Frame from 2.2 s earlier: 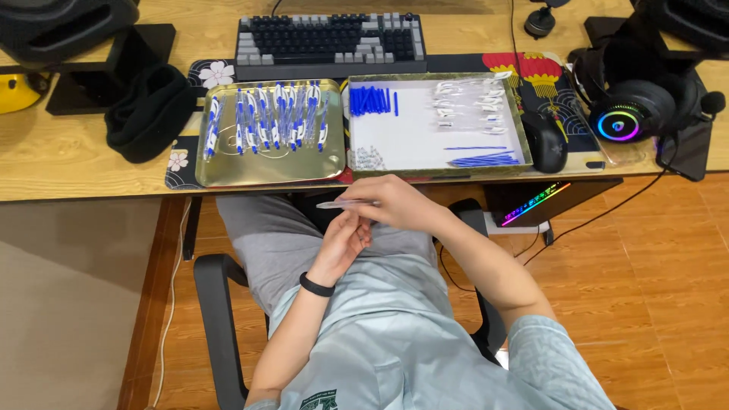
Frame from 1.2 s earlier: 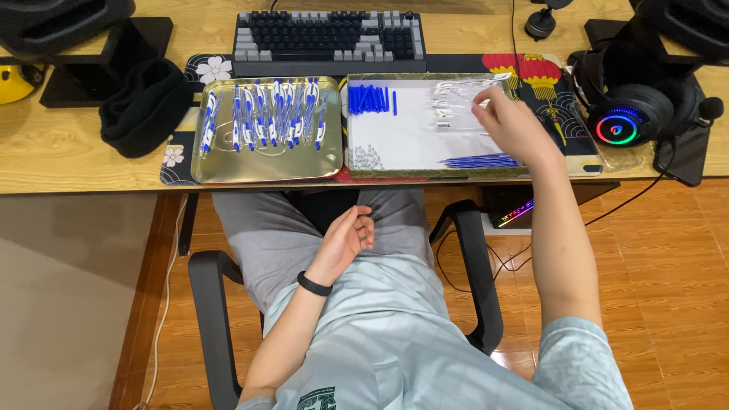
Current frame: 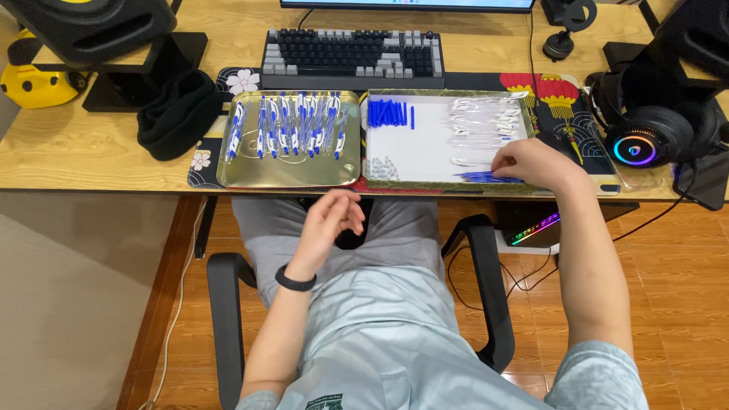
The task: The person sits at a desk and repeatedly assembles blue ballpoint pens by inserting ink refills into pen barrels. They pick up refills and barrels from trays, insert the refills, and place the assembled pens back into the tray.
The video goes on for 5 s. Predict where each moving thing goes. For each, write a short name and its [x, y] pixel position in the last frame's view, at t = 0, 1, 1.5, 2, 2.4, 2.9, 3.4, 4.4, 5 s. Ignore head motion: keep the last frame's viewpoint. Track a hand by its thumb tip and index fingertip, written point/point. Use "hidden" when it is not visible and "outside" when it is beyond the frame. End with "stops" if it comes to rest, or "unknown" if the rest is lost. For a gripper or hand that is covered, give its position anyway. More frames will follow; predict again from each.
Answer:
thin blue ink refill: [492, 174] [507, 144] [505, 167] [458, 174] [429, 193] [406, 198] [385, 222] [370, 230] [386, 204]
clear pen barrel with white clip: [262, 125] [253, 126] [248, 125] [288, 211] [367, 252] [364, 222] [344, 210] [334, 206] [357, 221]
left hand: [344, 198]/[358, 196] [275, 142]/[273, 143] [260, 149]/[254, 142] [273, 209]/[249, 192] [367, 224]/[372, 217] [364, 218]/[369, 206] [343, 210]/[344, 200] [332, 208]/[324, 197] [356, 216]/[352, 206]
right hand: [497, 176]/[495, 173] [505, 155]/[498, 151] [500, 176]/[492, 172] [457, 182]/[451, 177] [423, 195]/[417, 190] [398, 205]/[395, 197] [365, 222]/[357, 218] [357, 222]/[348, 215] [376, 207]/[365, 202]

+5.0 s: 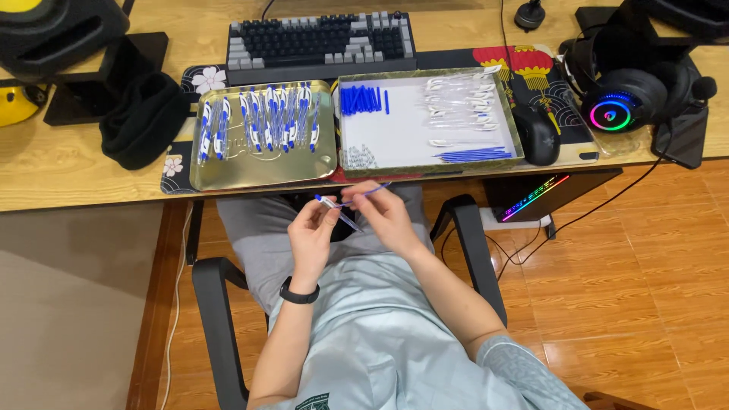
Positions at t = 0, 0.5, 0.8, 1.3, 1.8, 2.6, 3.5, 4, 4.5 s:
thin blue ink refill: [367, 192] [369, 203] [384, 204] [439, 190] [396, 209] [452, 163] [384, 78] [399, 94] [375, 123]
clear pen barrel with white clip: [338, 212] [345, 214] [361, 217] [361, 222] [353, 225] [329, 215] [345, 222] [349, 215] [349, 212]
blue pen plunger: hidden hidden hidden [394, 200] [372, 224] [396, 151] [385, 102] [373, 117] [370, 123]
left hand: [339, 207]/[334, 198] [355, 216]/[346, 209] [369, 223]/[361, 216] [362, 224]/[369, 218] [370, 229]/[370, 227] [344, 211]/[346, 204] [361, 222]/[364, 214] [353, 214]/[360, 202] [353, 214]/[361, 203]
right hand: [356, 196]/[344, 192] [348, 207]/[346, 200] [362, 205]/[359, 202] [405, 184]/[400, 187] [370, 207]/[364, 206] [409, 163]/[408, 149] [387, 93]/[384, 85] [397, 113]/[397, 108] [375, 129]/[373, 124]

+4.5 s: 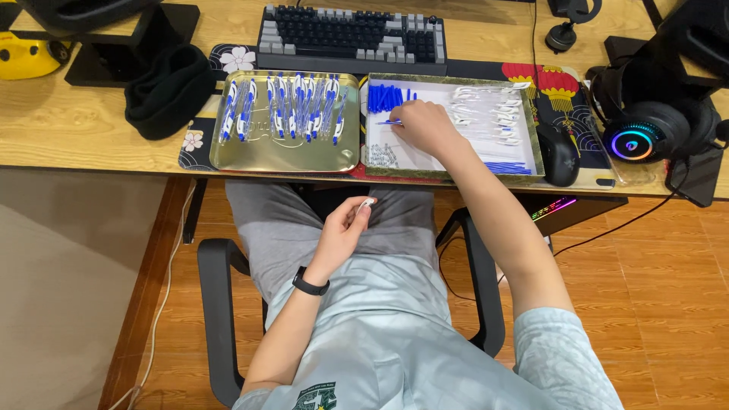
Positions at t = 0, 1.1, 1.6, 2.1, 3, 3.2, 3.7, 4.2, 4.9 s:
thin blue ink refill: [396, 122] [429, 83] [420, 98] [439, 93] [414, 202] [432, 192] [393, 192] [517, 197] [517, 128]
clear pen barrel with white clip: [363, 207] [366, 209] [367, 209] [368, 214] [372, 197] [388, 196] [366, 192] [485, 187] [486, 133]
blue pen plunger: [391, 122] [414, 103] [409, 102] [408, 101] hidden hidden hidden hidden hidden
left hand: [367, 209]/[376, 200] [369, 210]/[377, 206] [370, 211]/[377, 204] [375, 216]/[372, 208] [340, 196]/[338, 190] [351, 200]/[354, 194] [365, 209]/[370, 204] [374, 220]/[379, 216] [372, 216]/[377, 212]
right hand: [396, 128]/[393, 123] [422, 103]/[432, 112] [409, 119]/[415, 106] [420, 99]/[420, 112] [398, 218]/[391, 195] [406, 204]/[404, 190] [364, 200]/[365, 191] [479, 194]/[475, 179] [498, 137]/[498, 128]

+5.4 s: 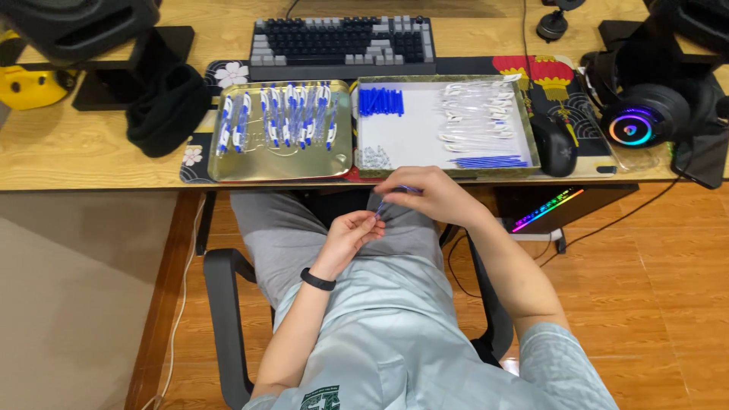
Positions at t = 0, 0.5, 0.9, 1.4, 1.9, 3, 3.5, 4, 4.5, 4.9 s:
thin blue ink refill: [408, 189] [408, 129] [394, 144] [401, 165] [491, 149] [473, 190] [450, 180] [448, 180] stops
thin blue ink refill: [380, 207] [379, 202] [374, 200] [392, 168] [482, 159] hidden hidden hidden hidden hidden
clear pen barrel with white clip: [265, 117] [265, 117] [265, 117] [265, 117] [265, 117] [265, 117] [265, 117] [265, 117] [263, 116] [278, 135]
left hand: [374, 219]/[379, 215] [371, 216]/[376, 213] [368, 213]/[373, 210] [367, 212]/[376, 206] [376, 217]/[384, 216] [371, 217]/[379, 216] [349, 203]/[356, 193] [280, 131]/[273, 122] [263, 133]/[259, 129] [278, 155]/[272, 137]
right hand: [388, 198]/[377, 189] [403, 145]/[396, 138] [387, 153]/[378, 148] [385, 174]/[373, 169] [485, 157]/[480, 155] [485, 165]/[461, 168] [442, 174]/[427, 180] [441, 176]/[424, 183] [441, 175]/[425, 183] [433, 173]/[418, 184]

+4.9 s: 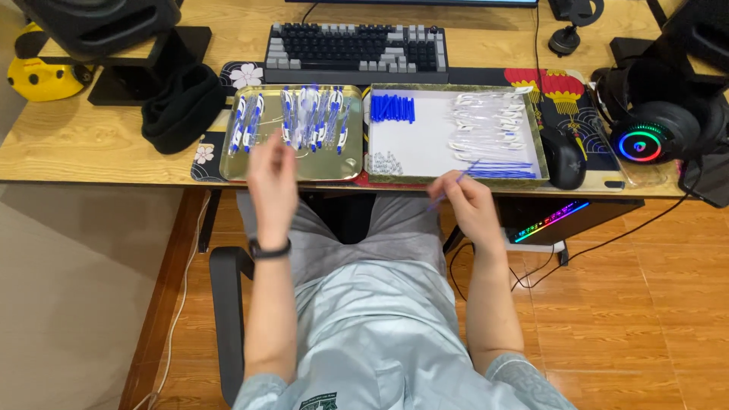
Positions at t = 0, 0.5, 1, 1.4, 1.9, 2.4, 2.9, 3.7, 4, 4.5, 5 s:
thin blue ink refill: [454, 183] [429, 188] [404, 196] [416, 188] [399, 203] [381, 222] [405, 200] [394, 209] [404, 207] [435, 204] [503, 182]
clear pen barrel with white clip: [290, 134] [394, 211] [385, 224] [373, 216] [361, 208] [354, 204] [364, 209] [370, 219] [370, 220] [383, 220] [383, 219]
blue pen plunger: hidden hidden hidden hidden hidden hidden hidden hidden hidden [399, 208] [460, 161]
left hand: [289, 154]/[284, 136] [378, 226]/[385, 209] [383, 224]/[388, 216] [368, 211]/[370, 210] [353, 203]/[355, 195] [349, 204]/[352, 197] [368, 215]/[365, 209] [377, 221]/[365, 217] [380, 220]/[366, 218] [385, 226]/[382, 219] [386, 227]/[385, 217]
right hand: [443, 178]/[427, 189] [406, 187]/[412, 179] [388, 203]/[381, 197] [408, 187]/[395, 203] [383, 204]/[375, 194] [367, 215]/[360, 207] [385, 201]/[373, 201] [372, 217]/[371, 205] [379, 211]/[376, 203] [408, 201]/[403, 195] [476, 172]/[469, 169]

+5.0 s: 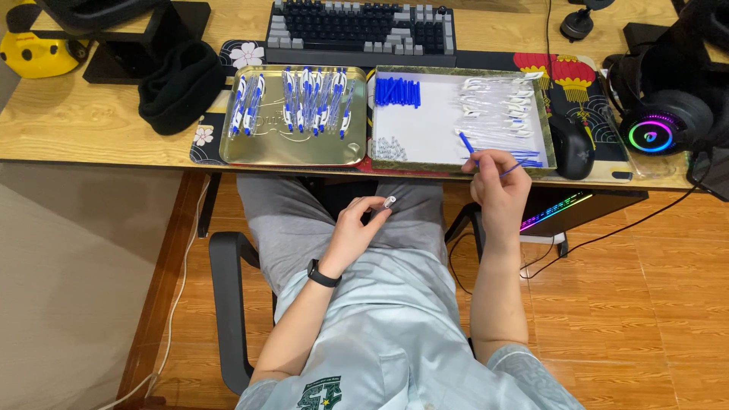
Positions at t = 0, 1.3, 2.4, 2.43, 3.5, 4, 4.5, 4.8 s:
thin blue ink refill: [510, 169] [436, 66] [413, 192] [412, 198] [425, 175] [568, 100] [525, 108] [480, 155]
clear pen barrel with white clip: [385, 205] [384, 205] [377, 209] [376, 208] [399, 165] [523, 62] [510, 108] hidden
blue pen plunger: [467, 145] [419, 94] stops
thin blue ink refill: hidden hidden hidden hidden [393, 202] [389, 188] [389, 184] [394, 188]
left hand: [388, 212]/[387, 202] [387, 212]/[389, 203] [369, 200]/[367, 179] [369, 200]/[367, 179] [388, 214]/[393, 207] [386, 212]/[392, 209] [385, 209]/[391, 204] [391, 213]/[395, 206]
right hand: [483, 157]/[476, 154] [439, 79]/[442, 96] [403, 194]/[393, 188] [402, 202]/[392, 194] [395, 178]/[396, 170] [532, 90]/[535, 64] [516, 118]/[514, 109] [456, 161]/[449, 154]

